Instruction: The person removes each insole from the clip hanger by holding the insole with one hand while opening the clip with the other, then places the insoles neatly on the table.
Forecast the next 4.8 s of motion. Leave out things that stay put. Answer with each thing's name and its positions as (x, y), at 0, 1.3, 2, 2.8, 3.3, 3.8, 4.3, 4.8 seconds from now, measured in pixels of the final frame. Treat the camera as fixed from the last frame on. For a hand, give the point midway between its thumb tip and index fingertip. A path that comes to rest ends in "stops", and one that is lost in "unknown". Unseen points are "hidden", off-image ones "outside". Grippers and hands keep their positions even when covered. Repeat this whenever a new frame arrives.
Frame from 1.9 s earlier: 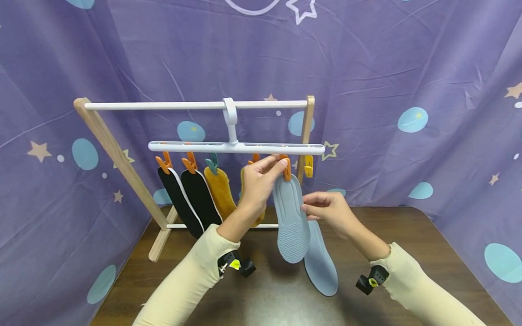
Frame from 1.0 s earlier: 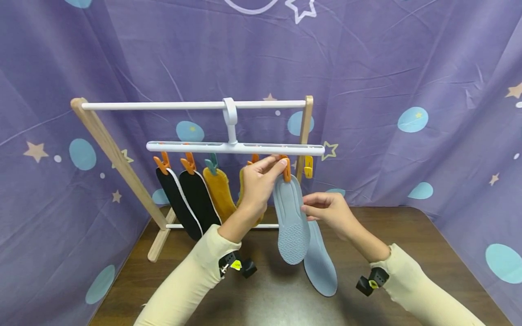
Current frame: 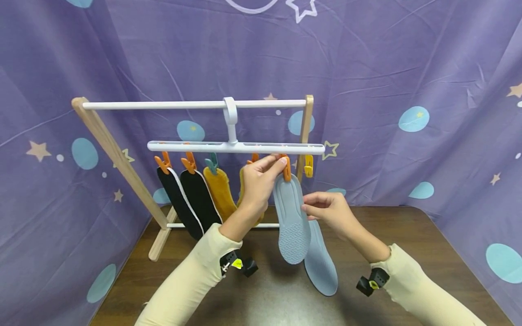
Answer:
gray-blue textured insole: (292, 218) (294, 221) (296, 224) (299, 226) (304, 227) (311, 228) (318, 231) (320, 239)
right hand: (295, 205) (298, 207) (300, 210) (303, 211) (307, 212) (314, 213) (321, 215) (321, 221)

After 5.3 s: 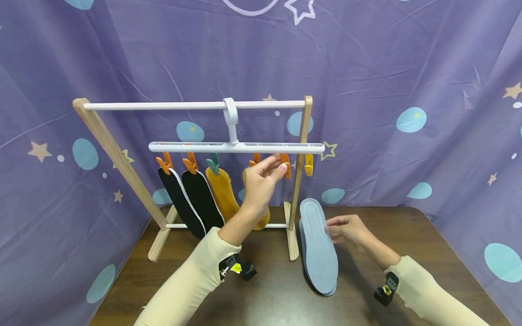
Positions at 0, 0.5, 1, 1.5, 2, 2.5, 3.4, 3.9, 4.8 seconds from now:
right hand: (319, 227) (317, 231) (318, 233) (318, 234) (318, 234) (317, 236) (316, 238) stops

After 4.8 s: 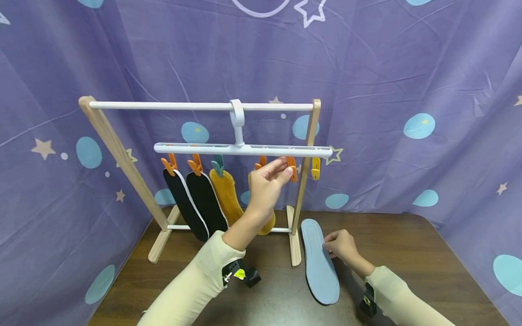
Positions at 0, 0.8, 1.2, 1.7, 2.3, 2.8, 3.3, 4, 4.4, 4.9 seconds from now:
left hand: (284, 164) (284, 164) (283, 165) (283, 164) (283, 165) (282, 166) (282, 167) (260, 169) (248, 163) (254, 162)
right hand: (319, 245) (319, 246) (320, 248) (320, 248) (319, 248) (319, 248) (319, 248) (319, 240) (302, 220) (285, 207)

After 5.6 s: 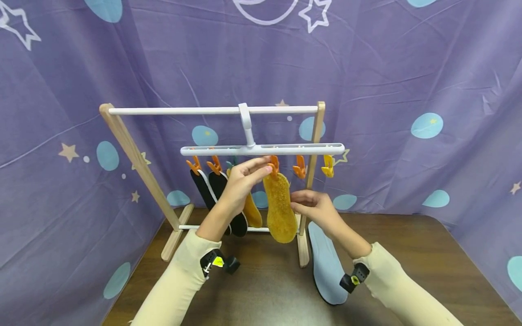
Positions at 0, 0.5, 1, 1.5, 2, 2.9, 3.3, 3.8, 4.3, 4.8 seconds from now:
yellow fuzzy insole: (280, 207) (279, 208) (276, 210) (277, 212) (273, 217) stops

